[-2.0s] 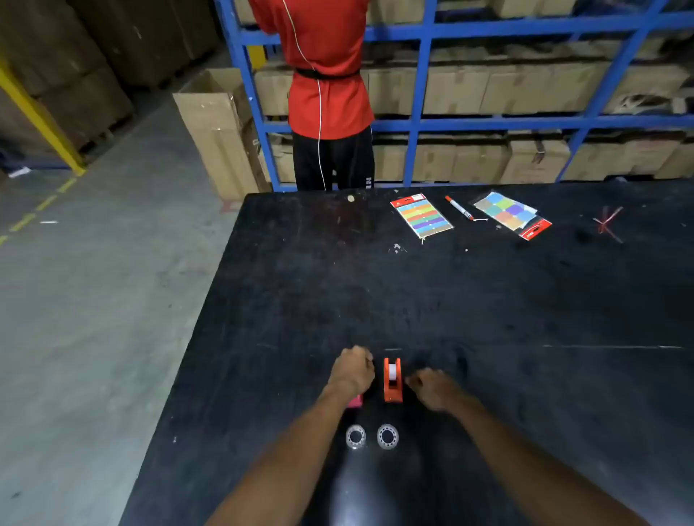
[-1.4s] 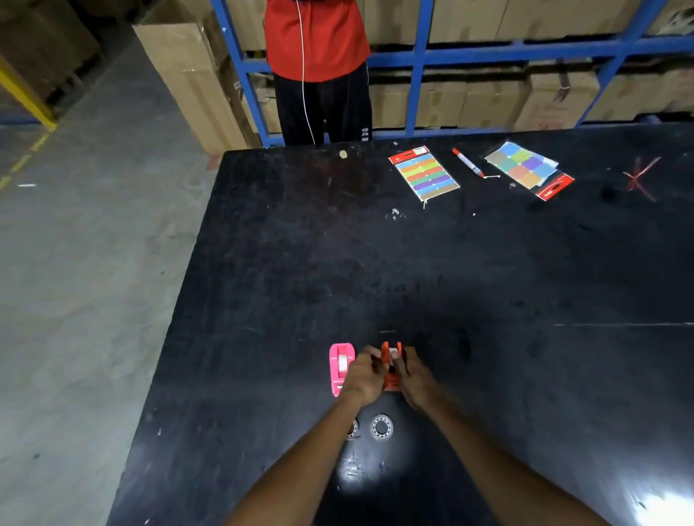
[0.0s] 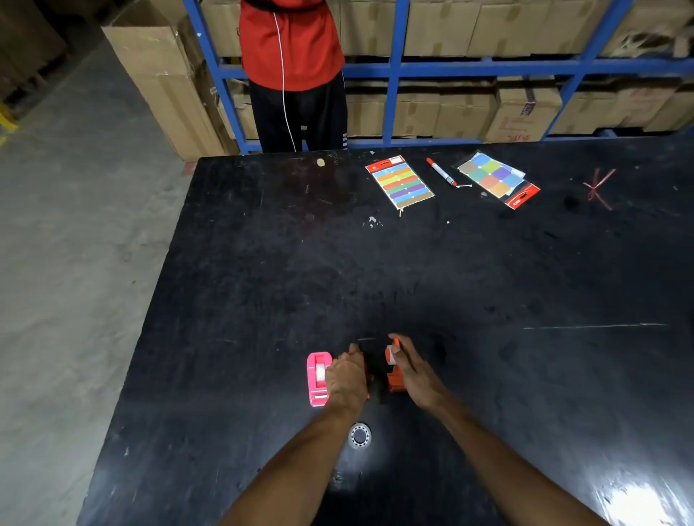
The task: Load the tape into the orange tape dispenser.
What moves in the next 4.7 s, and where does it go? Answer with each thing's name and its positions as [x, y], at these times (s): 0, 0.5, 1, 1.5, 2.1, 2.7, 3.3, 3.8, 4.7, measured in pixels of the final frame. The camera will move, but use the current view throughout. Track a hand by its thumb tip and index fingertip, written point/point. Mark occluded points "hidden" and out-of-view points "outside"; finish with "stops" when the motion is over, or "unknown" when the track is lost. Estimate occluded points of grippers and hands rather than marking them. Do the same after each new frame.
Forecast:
orange tape dispenser body: [396, 369] [394, 373] [400, 381] [416, 374] [418, 397] [408, 414] [409, 419] [397, 407] [398, 382]
orange dispenser side half: [365, 372] [368, 416] [368, 416] [368, 416] [368, 416] [368, 416] [368, 416] [368, 416] [366, 400]
small clear tape roll: [389, 355] [389, 356] [389, 364] [398, 413] [400, 428] stops
small clear tape roll: [360, 435] [360, 435] [360, 435] [361, 434] [362, 432] [366, 450] [375, 429] [380, 385] [393, 360]
left hand: [367, 375]/[350, 340] [390, 370]/[391, 346] [390, 379]/[388, 359] [402, 420]/[395, 407] [368, 439]/[361, 412] [369, 454]/[360, 425] [376, 428]/[366, 402] [394, 399]/[386, 388] [365, 383]/[363, 363]
right hand: [394, 345]/[387, 336] [396, 347]/[385, 340] [402, 355]/[389, 343] [423, 353]/[412, 334] [423, 375]/[413, 356] [411, 391]/[400, 373] [410, 397]/[397, 378] [397, 385]/[388, 370] [400, 361]/[388, 345]

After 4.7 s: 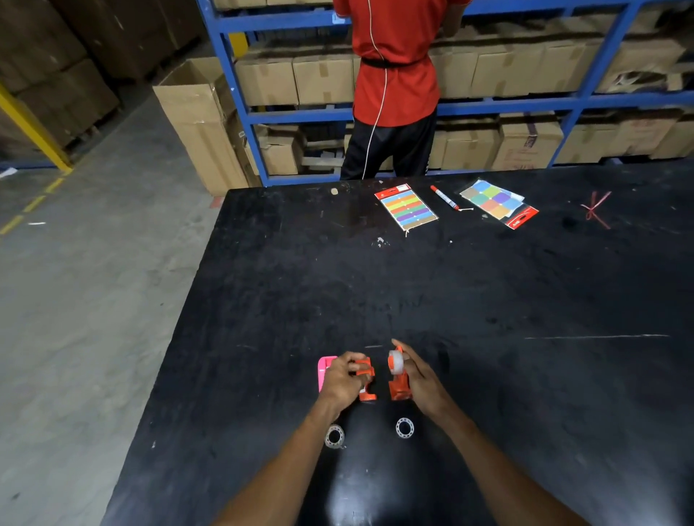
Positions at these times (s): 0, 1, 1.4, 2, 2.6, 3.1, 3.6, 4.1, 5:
orange tape dispenser body: [399, 377] [401, 359] [387, 363] [373, 366] [367, 348] [358, 349] [349, 351] [335, 339] [358, 341]
orange dispenser side half: [365, 379] [382, 349] [371, 365] [358, 371] [354, 350] [345, 352] [336, 353] [323, 343] [347, 340]
small clear tape roll: [396, 361] [397, 346] [382, 348] [368, 350] [363, 330] [357, 332] [345, 334] [334, 322] [356, 324]
left hand: [369, 379]/[368, 361] [390, 358]/[382, 332] [375, 360]/[371, 337] [364, 359]/[362, 337] [351, 340]/[357, 334] [349, 338]/[358, 323] [347, 336]/[348, 316] [330, 326]/[333, 307] [348, 329]/[352, 309]
right hand: [401, 359]/[390, 344] [402, 341]/[393, 328] [389, 340]/[377, 327] [377, 339]/[363, 323] [376, 321]/[361, 305] [358, 329]/[353, 316] [347, 322]/[351, 324] [345, 360]/[348, 361] [378, 341]/[366, 339]

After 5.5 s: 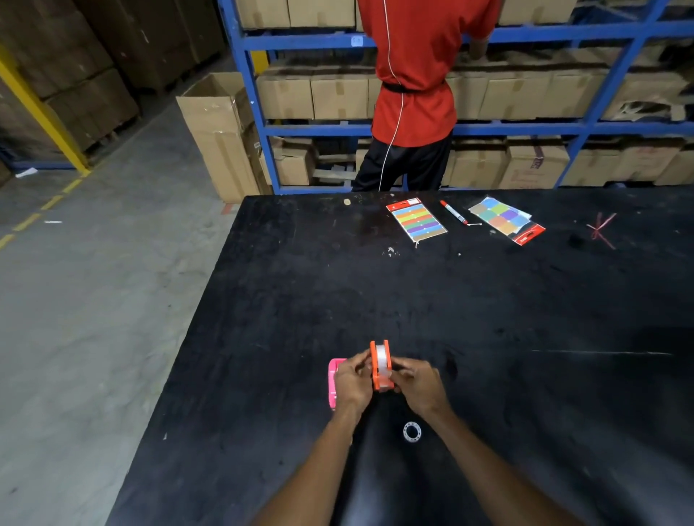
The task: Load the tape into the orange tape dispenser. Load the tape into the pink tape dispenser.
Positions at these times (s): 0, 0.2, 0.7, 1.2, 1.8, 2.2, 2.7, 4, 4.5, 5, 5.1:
orange tape dispenser body: [382, 368] [379, 371] [381, 373] [381, 368] [374, 381] stops
pink tape dispenser: [336, 383] [336, 383] [336, 383] [336, 383] [336, 383] [336, 383] [340, 378] [339, 368] [347, 376] [347, 379] [349, 382]
small clear tape roll: [381, 357] [378, 365] [382, 372] stops
small clear tape roll: hidden [340, 375] [340, 375] [340, 375] [340, 375] [340, 375] [335, 367] [338, 359] [347, 365] stops
left hand: [372, 367]/[381, 355] [367, 381]/[388, 384] [375, 382]/[392, 383] [379, 376]/[383, 363] [340, 374]/[347, 359] [315, 373]/[318, 364] [318, 379]/[328, 362] [328, 366]/[331, 348] [337, 379]/[342, 357] [337, 373]/[345, 365] [327, 376]/[340, 373]
right hand: [390, 375]/[380, 363] [390, 383]/[382, 375] [391, 388]/[386, 383] [390, 381]/[384, 378] [399, 366]/[395, 370] [353, 371]/[351, 376] [343, 369]/[343, 374] [337, 366]/[338, 358] [349, 372]/[347, 366] stops

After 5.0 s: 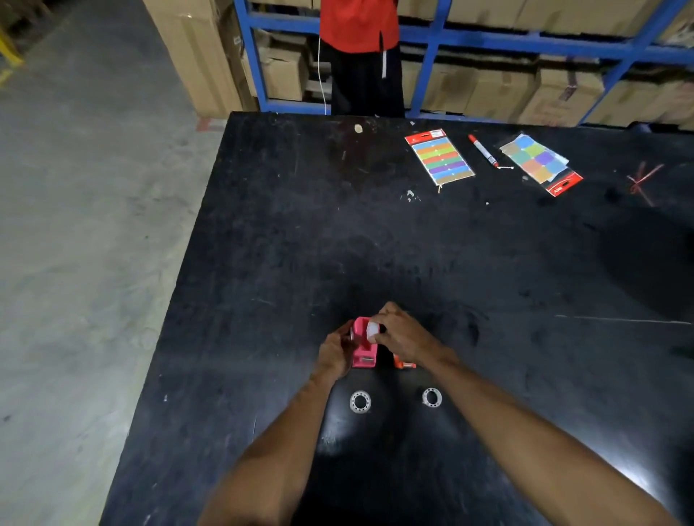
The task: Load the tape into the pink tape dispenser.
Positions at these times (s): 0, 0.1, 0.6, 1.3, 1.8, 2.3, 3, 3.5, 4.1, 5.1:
small clear tape roll: [360, 401] [360, 401] [360, 401] [360, 401] [360, 401] [355, 405] [358, 387] [362, 389] [374, 376] [369, 335]
small clear tape roll: [373, 331] [371, 332] [374, 340] [372, 373] [395, 412] stops
small translucent tape spindle: hidden hidden hidden [364, 376] [350, 376] [334, 384] [350, 394] [357, 400] [367, 382] hidden
left hand: [355, 338]/[363, 329] [342, 338]/[356, 335] [352, 346]/[361, 341] [359, 380]/[363, 375] [348, 380]/[348, 373] [331, 386]/[332, 382] [351, 397]/[354, 392] [359, 402]/[358, 395] [362, 388]/[367, 380] [367, 369]/[353, 313]
right hand: [371, 340]/[371, 328] [369, 341]/[368, 329] [377, 352]/[374, 342] [374, 390]/[374, 385] [394, 429]/[393, 398] [354, 416]/[347, 392] [359, 411]/[357, 384] [363, 417]/[360, 387] [379, 393]/[380, 376] [367, 339]/[364, 328]

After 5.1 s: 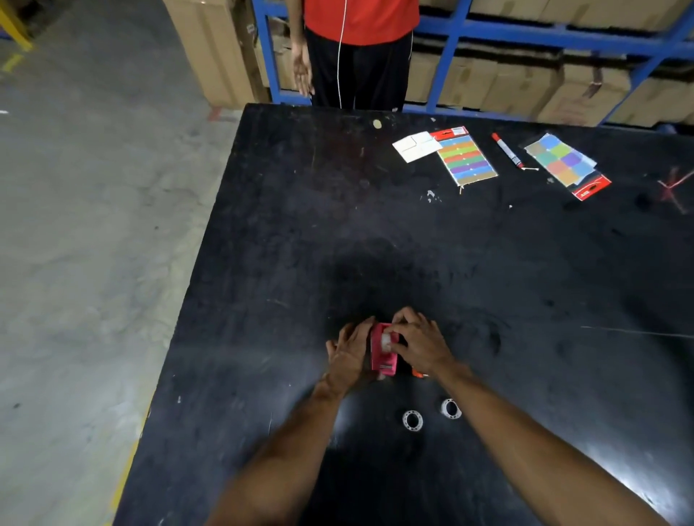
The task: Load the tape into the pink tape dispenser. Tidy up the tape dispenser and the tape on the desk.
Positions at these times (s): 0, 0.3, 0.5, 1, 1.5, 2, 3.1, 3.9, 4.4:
small clear tape roll: [451, 409] [451, 409] [451, 409] [451, 409] [451, 409] [451, 409] hidden [410, 393] [343, 354]
small clear tape roll: [412, 420] [412, 420] [412, 420] [412, 420] [412, 420] [412, 420] [412, 420] [377, 396] [314, 353]
left hand: [386, 378]/[372, 319] [385, 377]/[376, 320] [386, 376]/[375, 320] [390, 377]/[375, 319] [391, 378]/[374, 319] [386, 377]/[375, 319] [389, 399]/[383, 331] [379, 410]/[384, 389] [311, 364]/[318, 339]
right hand: [387, 346]/[384, 334] [384, 347]/[384, 336] [389, 346]/[387, 336] [390, 350]/[392, 344] [394, 351]/[396, 357] [398, 383]/[395, 382] [439, 399]/[431, 388] [419, 411]/[413, 390] [349, 363]/[346, 352]

